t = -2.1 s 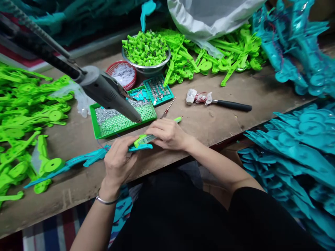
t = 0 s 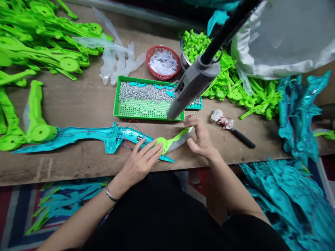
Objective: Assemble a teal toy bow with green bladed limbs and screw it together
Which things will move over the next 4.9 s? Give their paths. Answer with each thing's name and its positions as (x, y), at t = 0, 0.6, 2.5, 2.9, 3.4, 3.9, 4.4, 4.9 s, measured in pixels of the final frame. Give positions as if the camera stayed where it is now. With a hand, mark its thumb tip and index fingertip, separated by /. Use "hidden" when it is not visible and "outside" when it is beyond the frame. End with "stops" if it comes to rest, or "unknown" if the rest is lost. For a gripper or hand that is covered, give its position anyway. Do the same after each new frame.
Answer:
green limb with clear blade: (174, 141) (172, 138) (173, 134) (167, 141) (171, 138) (172, 138) (175, 138) (172, 140)
grey electric screwdriver: (193, 85) (206, 71) (209, 144) (205, 118) (201, 95) (200, 92) (242, 118) (217, 124)
right hand: (186, 135)/(184, 126) (166, 96)/(178, 77) (164, 145)/(169, 135) unknown

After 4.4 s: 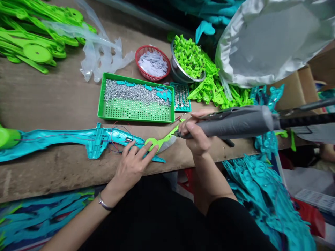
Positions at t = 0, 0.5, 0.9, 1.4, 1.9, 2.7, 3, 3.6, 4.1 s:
green limb with clear blade: (165, 140) (161, 143) (162, 143) (163, 143) (162, 140) (160, 141) (160, 140) (171, 136) (171, 136)
grey electric screwdriver: (230, 123) (208, 126) (216, 99) (196, 92) (249, 106) (229, 109) (222, 105) (202, 105) (192, 96)
left hand: (146, 156)/(157, 147) (145, 156)/(158, 147) (145, 156)/(158, 147) (145, 155)/(158, 147) (148, 155)/(158, 147) (149, 156)/(159, 147) (149, 155)/(158, 147) (133, 166)/(136, 157) (112, 156)/(114, 142)
right hand: (188, 122)/(195, 116) (172, 129)/(175, 128) (179, 104)/(184, 95) (167, 96)/(170, 98) (208, 103)/(214, 99) (201, 106)/(206, 104) (192, 108)/(196, 108) (175, 118)/(178, 107) (162, 119)/(169, 105)

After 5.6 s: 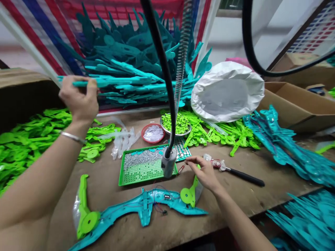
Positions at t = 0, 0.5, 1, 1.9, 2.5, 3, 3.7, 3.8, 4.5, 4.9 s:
teal bow cover shell: (105, 82) (104, 141) (118, 142) (90, 167) (103, 179) (112, 175) (126, 197) (128, 198) (143, 226) (143, 228)
teal bow shell half: hidden (63, 115) (87, 155) stops
small green peg: hidden hidden hidden hidden (137, 226) (145, 218) outside outside outside outside
left hand: (92, 83)/(84, 83) (88, 168)/(96, 168) (120, 148)/(113, 146) (96, 174)/(95, 176) (105, 178)/(106, 181) (119, 177)/(119, 184) (121, 192)/(130, 183) (125, 194)/(128, 184) (142, 218)/(131, 198) (142, 228)/(129, 204)
right hand: (188, 161)/(185, 161) (187, 159)/(183, 159) (173, 126)/(166, 124) (163, 210)/(152, 204) (139, 227)/(135, 224) (145, 222)/(141, 220) (179, 127)/(177, 126) (179, 127)/(176, 126) (146, 198)/(131, 202) (126, 174)/(123, 171)

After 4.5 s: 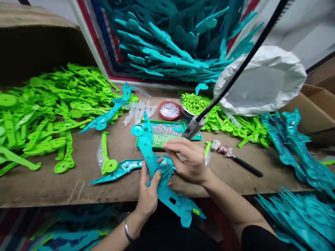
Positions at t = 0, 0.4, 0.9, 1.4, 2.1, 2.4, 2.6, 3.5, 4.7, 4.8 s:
teal bow body with wires: (147, 166) (147, 166) (147, 166) (147, 166) (147, 166) (147, 166) (147, 166) (158, 170) (159, 176) (159, 176)
teal bow cover shell: (159, 176) (158, 177) (158, 178) (158, 181) (101, 138) (121, 132) (130, 129) (133, 133) stops
small green peg: (196, 211) (190, 213) (187, 211) (184, 213) hidden hidden hidden hidden hidden hidden
small green peg: hidden (154, 128) (152, 129) (153, 131) (146, 133) (159, 131) (166, 131) stops
left hand: (160, 169)/(148, 155) (160, 175)/(146, 160) (158, 175)/(145, 160) (159, 182)/(153, 164) (81, 136)/(103, 127) unknown
right hand: (172, 151)/(164, 148) (154, 130)/(152, 128) (153, 130)/(151, 128) (153, 133)/(152, 130) (198, 149)/(199, 147) (195, 165)/(193, 163) (188, 171)/(185, 171) (175, 180)/(174, 180) (177, 163)/(171, 165) (178, 164)/(171, 166)

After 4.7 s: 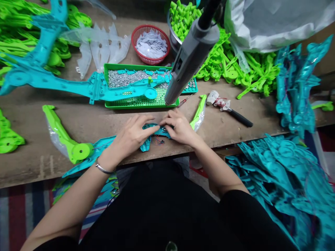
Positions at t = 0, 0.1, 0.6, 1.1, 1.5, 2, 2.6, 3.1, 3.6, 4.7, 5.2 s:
left hand: (151, 131)/(159, 127) (152, 133)/(157, 130) (150, 133)/(155, 130) (144, 133)/(148, 129) (144, 139)/(146, 135) (151, 139)/(144, 130) (151, 141)/(134, 121) (140, 139)/(131, 117) (151, 127)/(157, 109) (147, 131)/(148, 113) (150, 130)/(149, 118)
right hand: (165, 124)/(158, 127) (166, 124)/(158, 128) (166, 144)/(163, 143) (166, 141)/(162, 140) (159, 130)/(159, 126) (151, 126)/(160, 119) (157, 134)/(154, 130) (153, 136)/(149, 126) (158, 134)/(154, 128) (151, 126)/(148, 122) (161, 131)/(147, 124)

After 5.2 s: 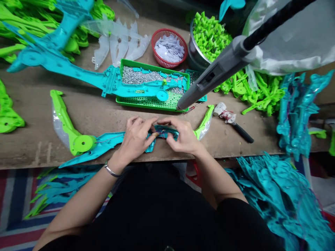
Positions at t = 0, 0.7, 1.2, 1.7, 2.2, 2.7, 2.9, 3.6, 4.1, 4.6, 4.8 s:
left hand: (157, 132)/(159, 119) (155, 134)/(158, 133) (156, 147)/(156, 134) (155, 150)/(157, 135) (154, 150)/(156, 134) (154, 149)/(156, 134) (153, 148)/(154, 135) (155, 150)/(157, 135) (154, 149)/(155, 131) (155, 148)/(155, 130) (150, 137)/(150, 124)
right hand: (169, 134)/(157, 125) (167, 129)/(160, 129) (162, 126)/(157, 126) (155, 128)/(155, 129) (156, 128)/(155, 129) (157, 127)/(154, 129) (157, 122)/(152, 121) (155, 127)/(157, 128) (157, 126)/(156, 127) (157, 129)/(156, 131) (157, 128)/(155, 130)

